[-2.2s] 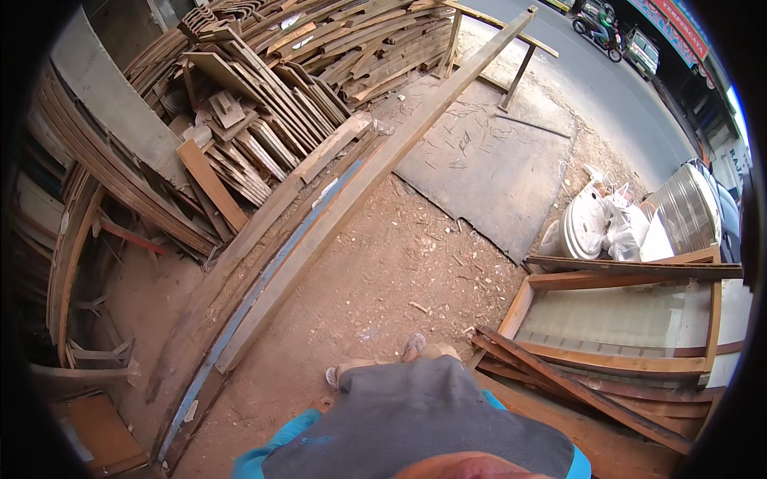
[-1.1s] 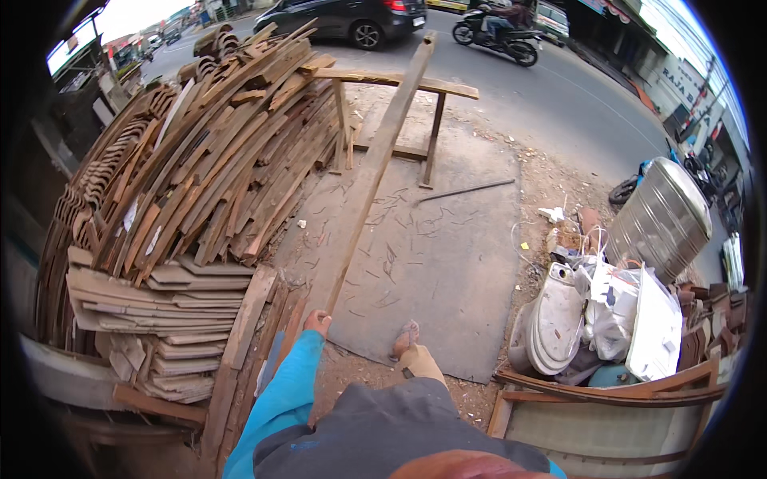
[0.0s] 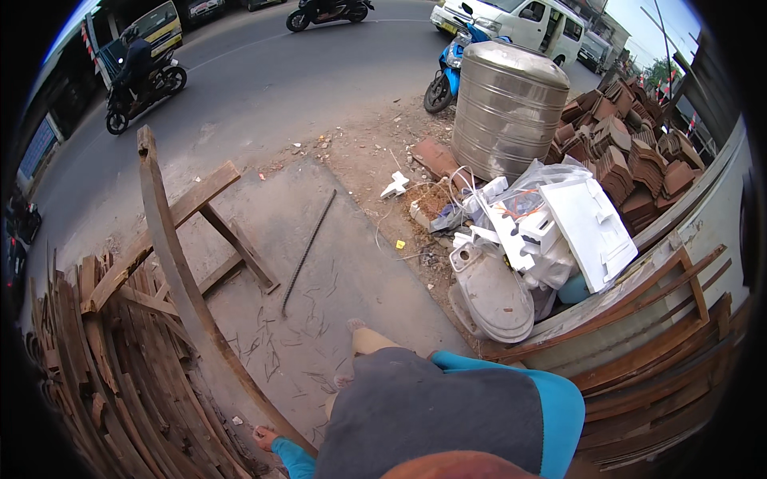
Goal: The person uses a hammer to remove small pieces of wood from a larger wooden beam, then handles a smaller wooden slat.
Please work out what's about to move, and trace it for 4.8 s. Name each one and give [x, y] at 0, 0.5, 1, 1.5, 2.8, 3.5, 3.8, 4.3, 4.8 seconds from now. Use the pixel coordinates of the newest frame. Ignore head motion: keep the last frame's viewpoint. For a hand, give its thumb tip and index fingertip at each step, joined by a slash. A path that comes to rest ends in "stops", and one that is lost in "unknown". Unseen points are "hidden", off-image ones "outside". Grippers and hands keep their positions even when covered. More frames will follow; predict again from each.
claw hammer: [421, 323] [396, 280] hidden hidden [286, 292] [284, 380] [335, 476] outside outside
long wooden beam: [261, 410] [275, 430] outside stops
short wooden block: hidden hidden [97, 396] [97, 396] [247, 408] [428, 444] [485, 442] [503, 442] [523, 456]
left hand: [258, 426]/[262, 427] [263, 428]/[267, 431] [169, 412]/[173, 414] [113, 397]/[118, 397] [265, 392]/[270, 402] [418, 430]/[422, 428] [474, 428]/[471, 425] [500, 433]/[491, 424] [507, 440]/[507, 431]
right hand: [425, 364]/[427, 361] [400, 292]/[401, 292] [367, 259]/[372, 261] [322, 278]/[329, 281] [291, 270]/[300, 271] [293, 369]/[286, 372] [327, 475]/[318, 474] outside outside

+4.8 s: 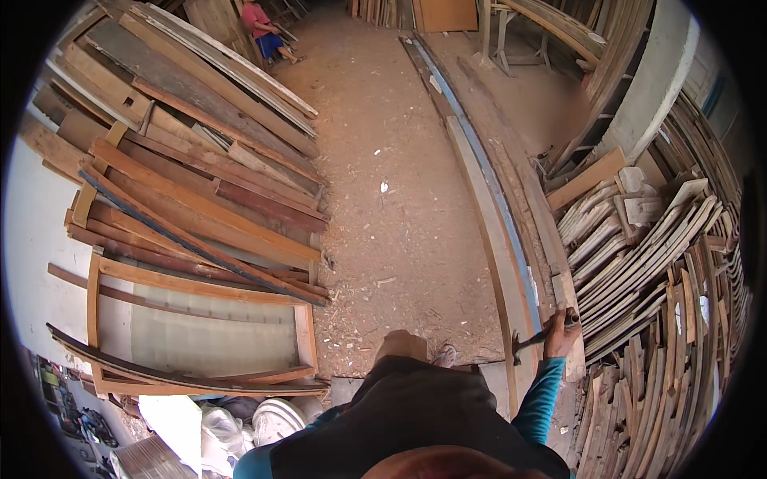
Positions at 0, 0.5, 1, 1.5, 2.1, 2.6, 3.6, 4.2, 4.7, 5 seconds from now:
claw hammer: [538, 338] [502, 187] [500, 128] [500, 78] [467, 79] [453, 99] [453, 98] [452, 104] [445, 93] [449, 98]
short wooden block: [359, 348] [354, 292] [365, 189] [407, 123] [454, 127] stops
left hand: [362, 374]/[356, 380] [367, 300]/[359, 308] [369, 202]/[355, 210] [411, 135]/[395, 134] [448, 138]/[446, 131] [448, 140]/[450, 135] stops
right hand: [562, 305]/[559, 320] [521, 161]/[518, 178] [517, 108]/[511, 121] [508, 69]/[507, 78] [476, 70]/[475, 76] [450, 88]/[454, 91] [457, 84]/[457, 88] [442, 92]/[447, 94] [444, 83]/[449, 85] [443, 83]/[448, 87]

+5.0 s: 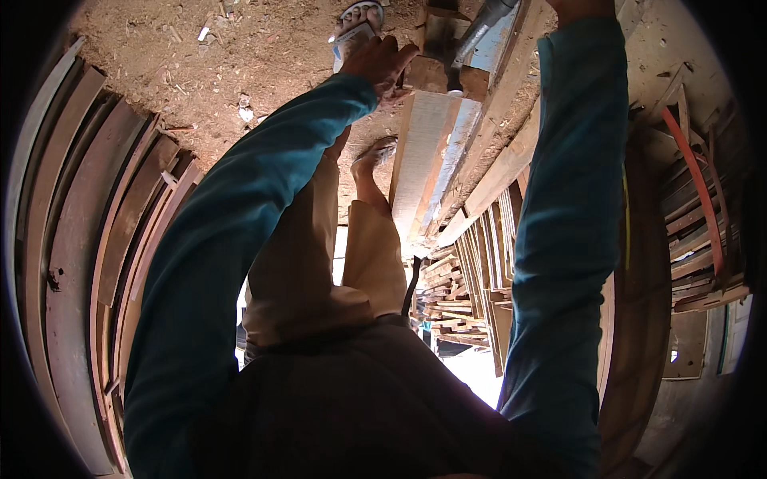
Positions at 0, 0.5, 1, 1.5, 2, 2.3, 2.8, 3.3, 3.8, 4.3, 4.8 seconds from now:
claw hammer: [482, 26] [499, 64] [500, 62] [492, 110] [487, 145] [458, 189] [453, 238] [393, 313] [349, 328] [318, 337] [315, 317]
short wooden block: [436, 77] [430, 67] [434, 60] [438, 57] [431, 52] [442, 58] [430, 93] [381, 259] [365, 316] [345, 319] [380, 308]
left hand: [404, 86]/[414, 53] [401, 77]/[403, 41] [417, 76]/[408, 38] [418, 74]/[408, 37] [417, 68]/[412, 28] [407, 65]/[417, 25] [392, 101]/[437, 83] [359, 274]/[384, 253] [343, 322]/[376, 316] [332, 318]/[371, 319] [370, 311]/[395, 306]

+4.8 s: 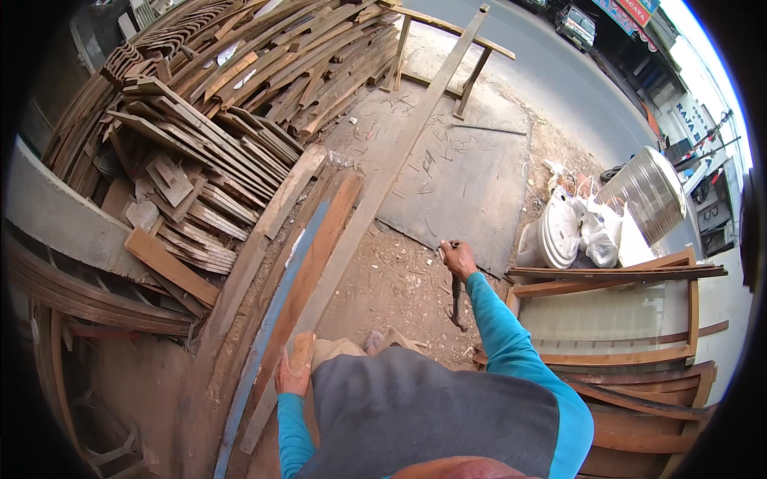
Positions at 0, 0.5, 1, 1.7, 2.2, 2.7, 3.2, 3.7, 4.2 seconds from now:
claw hammer: [457, 291] [434, 248] [465, 210] [503, 181] [508, 223] [494, 202] [501, 184] [524, 150] [490, 107]
long wooden beam: [369, 206] [369, 206] [369, 206] [414, 122] [421, 104] [418, 112] [405, 114] [410, 119] [388, 137]
short wooden block: [301, 356] [382, 235] [444, 189] [486, 180] [489, 206] [480, 186] [484, 171] [502, 147] [471, 116]
left hand: [309, 367]/[283, 348] [377, 252]/[367, 225] [439, 189]/[435, 172] [426, 131]/[408, 124] [429, 114]/[409, 98] [423, 119]/[408, 106] [409, 112]/[395, 109] [409, 102]/[398, 109] [447, 101]/[434, 105]
right hand: [441, 248]/[446, 259] [415, 230]/[422, 224] [460, 184]/[464, 182] [498, 177]/[501, 176] [504, 213]/[512, 228] [493, 190]/[497, 208] [495, 174]/[506, 188] [512, 141]/[519, 152] [479, 106]/[480, 111]

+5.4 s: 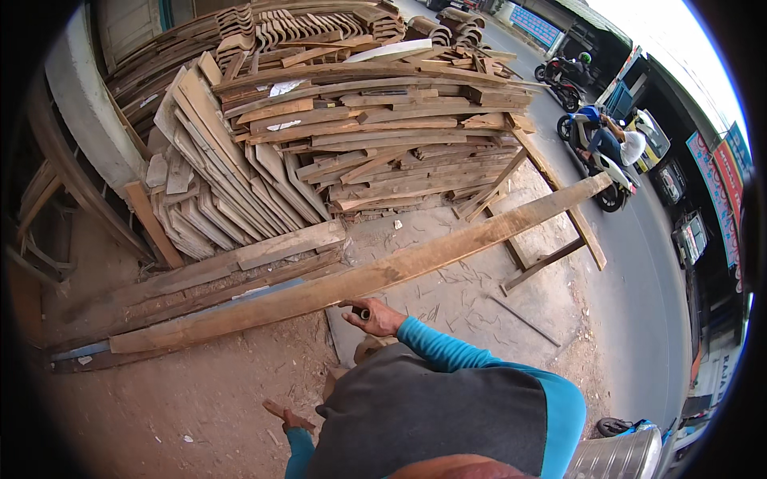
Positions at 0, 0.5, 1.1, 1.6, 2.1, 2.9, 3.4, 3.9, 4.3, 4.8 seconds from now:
claw hammer: [362, 315] [374, 289] [365, 286] [299, 300] [124, 314] [80, 336] [80, 329] [106, 326] [106, 327] [88, 344]
long wooden beam: [378, 275] [365, 275] [353, 281] [130, 341] stops
short wooden block: [285, 414] [303, 420] [301, 440] [271, 444] [233, 451] [109, 403] [114, 370] [130, 361] stops
left hand: [288, 398]/[295, 408] [293, 391]/[298, 401] [285, 403]/[291, 411] [274, 438]/[280, 444] [240, 446]/[246, 456] [111, 403]/[117, 412] [112, 367]/[118, 372] [129, 373]/[130, 367] [127, 366]/[128, 363] [130, 364]/[131, 363]
right hand: [345, 318]/[341, 304] [350, 281]/[350, 276] [354, 267]/[358, 271] [281, 255]/[288, 270] [114, 283]/[123, 294] [70, 311]/[78, 320] [72, 303]/[77, 311] [91, 301]/[94, 307] [89, 304]/[92, 307] [87, 346]/[89, 347]

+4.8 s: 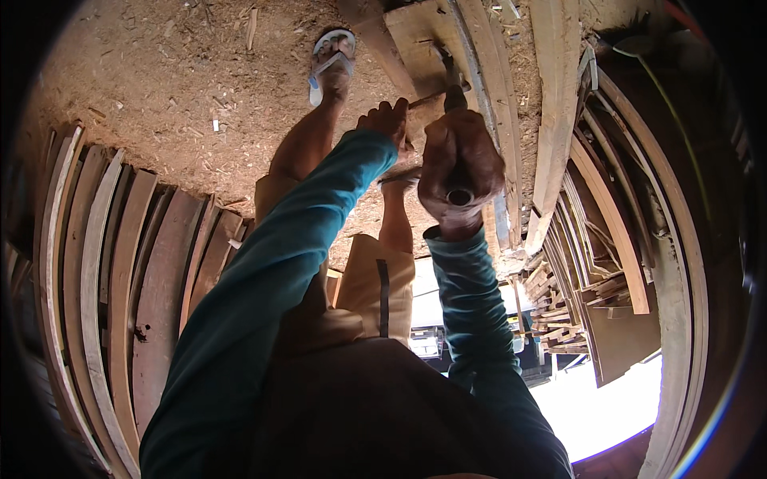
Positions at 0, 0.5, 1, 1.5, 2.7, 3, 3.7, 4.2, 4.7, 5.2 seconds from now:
claw hammer: [455, 102] [468, 29] [484, 37] [488, 44] [510, 64] [506, 97] [520, 150] [521, 256] [465, 357] [435, 356]
short wooden block: [425, 111] [448, 102] [440, 81] [439, 76] [445, 76] [447, 79] [457, 66] [459, 128] [429, 262] [447, 330]
left hand: [404, 143]/[398, 108] [416, 127]/[424, 92] [436, 102]/[430, 65] [430, 97]/[422, 64] [439, 101]/[428, 67] [439, 98]/[428, 65] [437, 95]/[441, 53] [415, 141]/[427, 115] [414, 275]/[417, 254] [444, 342]/[447, 320]
right hand: [447, 112]/[441, 114] outside outside outside outside/[565, 12] [569, 60]/[560, 83] [607, 166]/[583, 173] [548, 246]/[541, 239] [459, 367]/[462, 357] [441, 356]/[446, 350]

